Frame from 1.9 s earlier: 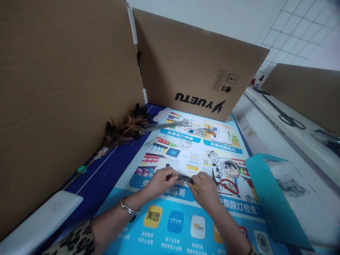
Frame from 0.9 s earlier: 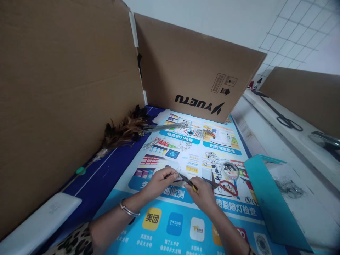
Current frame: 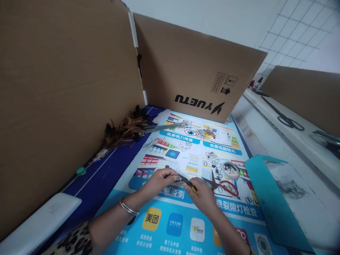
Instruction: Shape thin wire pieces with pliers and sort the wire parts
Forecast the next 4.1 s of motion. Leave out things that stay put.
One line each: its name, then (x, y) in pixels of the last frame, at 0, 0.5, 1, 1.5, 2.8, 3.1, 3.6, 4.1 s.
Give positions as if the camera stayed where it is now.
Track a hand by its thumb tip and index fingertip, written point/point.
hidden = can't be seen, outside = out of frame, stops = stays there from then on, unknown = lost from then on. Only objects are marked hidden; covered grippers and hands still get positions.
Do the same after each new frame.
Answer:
left hand: (177, 176)/(177, 179) (177, 177)/(177, 180) (176, 178)/(176, 182) (176, 178)/(176, 182) (178, 181)/(177, 185) stops

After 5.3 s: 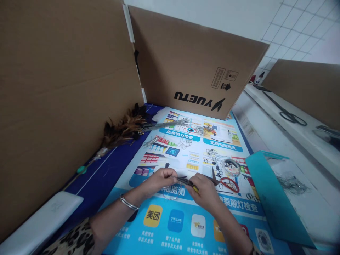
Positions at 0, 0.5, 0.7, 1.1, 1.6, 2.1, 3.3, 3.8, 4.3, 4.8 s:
yellow-handled pliers: (194, 186) (194, 185) (196, 180) (196, 180) (193, 183) (198, 179) (203, 179) (198, 179) (198, 184) (198, 188)
thin bent wire piece: (177, 178) (179, 177) (179, 176) (178, 178) (179, 183) (173, 174) (181, 175) (173, 172) (175, 177) (181, 183)
left hand: (179, 179)/(176, 182) (179, 177)/(176, 181) (178, 173)/(177, 178) (177, 171)/(178, 178) (179, 175)/(181, 183) (173, 170)/(172, 174) (180, 177)/(176, 183) (173, 172)/(169, 177) (174, 175)/(169, 180) (178, 186)/(175, 189)
right hand: (188, 187)/(192, 186) (189, 184)/(193, 184) (193, 180)/(195, 179) (190, 182)/(191, 183) (188, 187)/(189, 187) (192, 182)/(193, 181) (197, 180)/(197, 179) (193, 182)/(193, 182) (194, 183)/(196, 180) (188, 189)/(186, 184)

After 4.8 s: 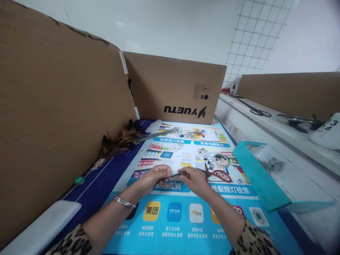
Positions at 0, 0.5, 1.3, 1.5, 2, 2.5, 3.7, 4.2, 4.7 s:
thin bent wire piece: (174, 172) (176, 172) (166, 164) (162, 161) (158, 160) hidden (186, 142) hidden hidden
left hand: (172, 173)/(169, 177) (172, 174)/(172, 176) (164, 164)/(165, 166) (160, 160)/(161, 162) (156, 159)/(157, 160) unknown
right hand: (181, 177)/(179, 174) (184, 171)/(183, 169) (185, 173)/(183, 170) (185, 173)/(183, 173) (185, 173)/(183, 176) (186, 173)/(184, 175) (185, 177)/(185, 179) (185, 177)/(185, 179) (188, 177)/(187, 172)

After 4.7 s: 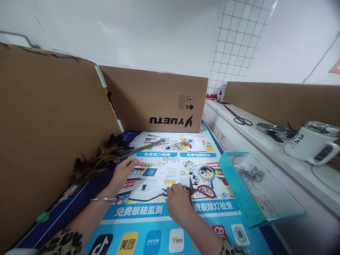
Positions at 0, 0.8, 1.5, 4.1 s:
left hand: (138, 160)/(138, 163) (120, 163)/(122, 163) (126, 165)/(125, 162) (124, 161)/(126, 162)

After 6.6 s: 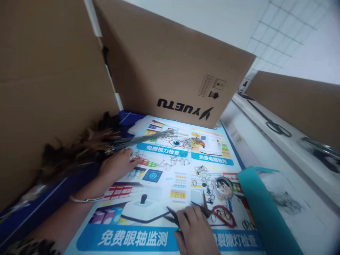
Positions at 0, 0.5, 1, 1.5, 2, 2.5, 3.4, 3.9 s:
small wire loop part: hidden hidden hidden (202, 172) (202, 172) (213, 169) (207, 183) (209, 178)
right hand: (178, 233)/(177, 215) (180, 234)/(179, 219) (188, 235)/(188, 222) (203, 176)/(202, 165) (205, 175)/(205, 173) (216, 171)/(215, 169) (212, 177)/(211, 182) (215, 175)/(213, 176)

